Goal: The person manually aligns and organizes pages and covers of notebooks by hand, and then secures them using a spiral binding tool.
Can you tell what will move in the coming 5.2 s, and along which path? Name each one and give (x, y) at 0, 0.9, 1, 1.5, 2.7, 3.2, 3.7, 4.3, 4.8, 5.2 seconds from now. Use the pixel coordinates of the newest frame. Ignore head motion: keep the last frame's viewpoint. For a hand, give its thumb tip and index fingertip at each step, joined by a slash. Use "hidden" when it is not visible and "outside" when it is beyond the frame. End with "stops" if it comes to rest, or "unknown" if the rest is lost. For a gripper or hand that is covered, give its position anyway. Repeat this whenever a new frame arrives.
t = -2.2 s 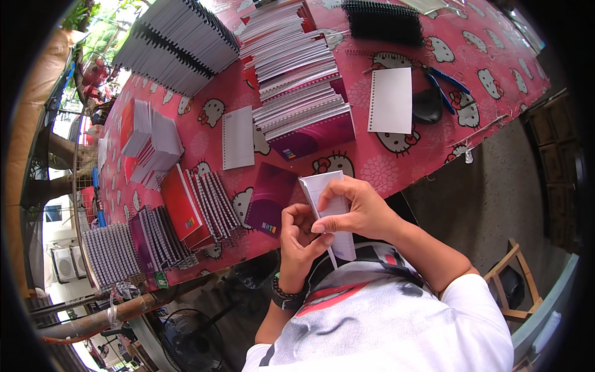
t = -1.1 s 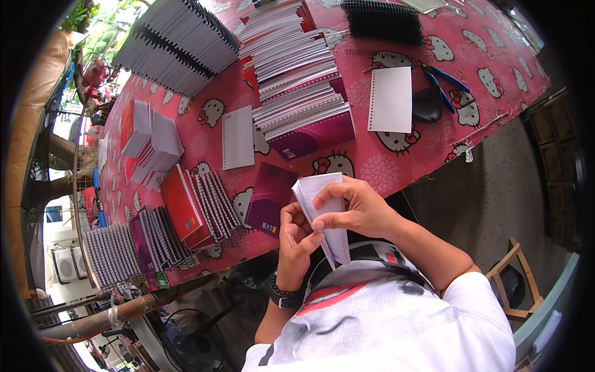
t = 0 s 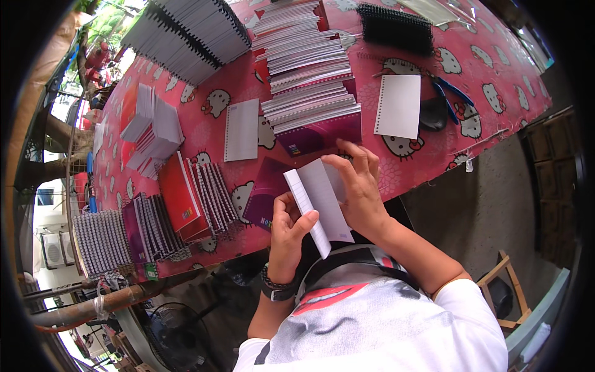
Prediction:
stack of white lined notebook pages: (308, 211) (328, 202) (291, 211) (293, 196) (291, 209) stops
left hand: (312, 212)/(301, 194) (327, 211)/(308, 185) (307, 213)/(290, 188) (289, 195)/(289, 177) (274, 200)/(300, 191) (274, 200)/(300, 190) (271, 202)/(298, 189) (276, 201)/(302, 191) stops
right hand: (331, 188)/(328, 164) (318, 199)/(315, 185) (301, 204)/(296, 191) (310, 215)/(298, 185) (318, 253)/(305, 214) (317, 258)/(303, 214) (313, 248)/(304, 213) (315, 262)/(318, 226) (316, 260)/(319, 226) (315, 257)/(319, 225)

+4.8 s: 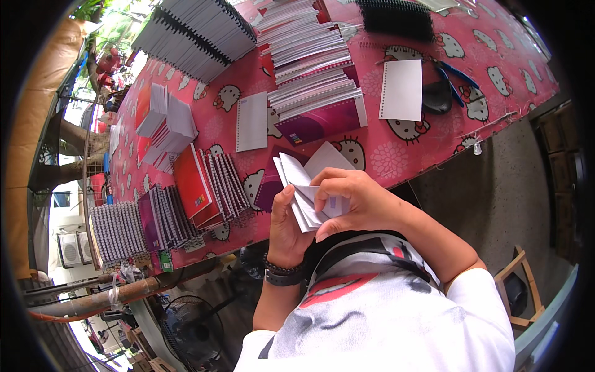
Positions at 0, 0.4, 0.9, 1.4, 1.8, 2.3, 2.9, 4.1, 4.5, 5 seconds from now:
right hand: (321, 242)/(325, 209) (321, 239)/(325, 208) (320, 212)/(319, 202) (322, 242)/(324, 210) (323, 239)/(322, 210) (321, 237)/(322, 208) (322, 235)/(321, 208) (322, 236)/(322, 206) (325, 212)/(306, 194) (327, 223)/(317, 208)

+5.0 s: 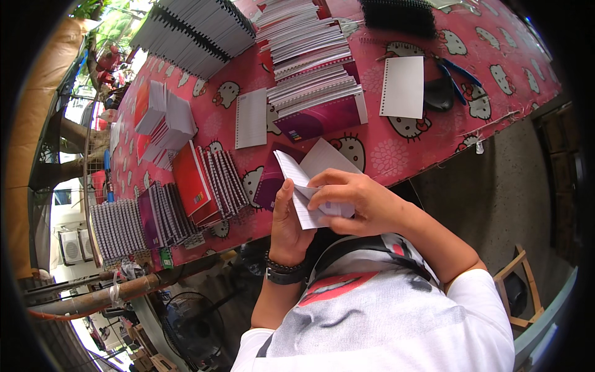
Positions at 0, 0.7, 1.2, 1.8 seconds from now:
stack of white lined notebook pages: (301, 191) (300, 188) (314, 180) (315, 174)
left hand: (280, 181)/(307, 173) (277, 181)/(308, 170) (312, 208)/(307, 180) (331, 206)/(300, 164)
right hand: (326, 221)/(316, 206) (322, 223)/(322, 202) (329, 199)/(325, 192) (327, 212)/(319, 191)

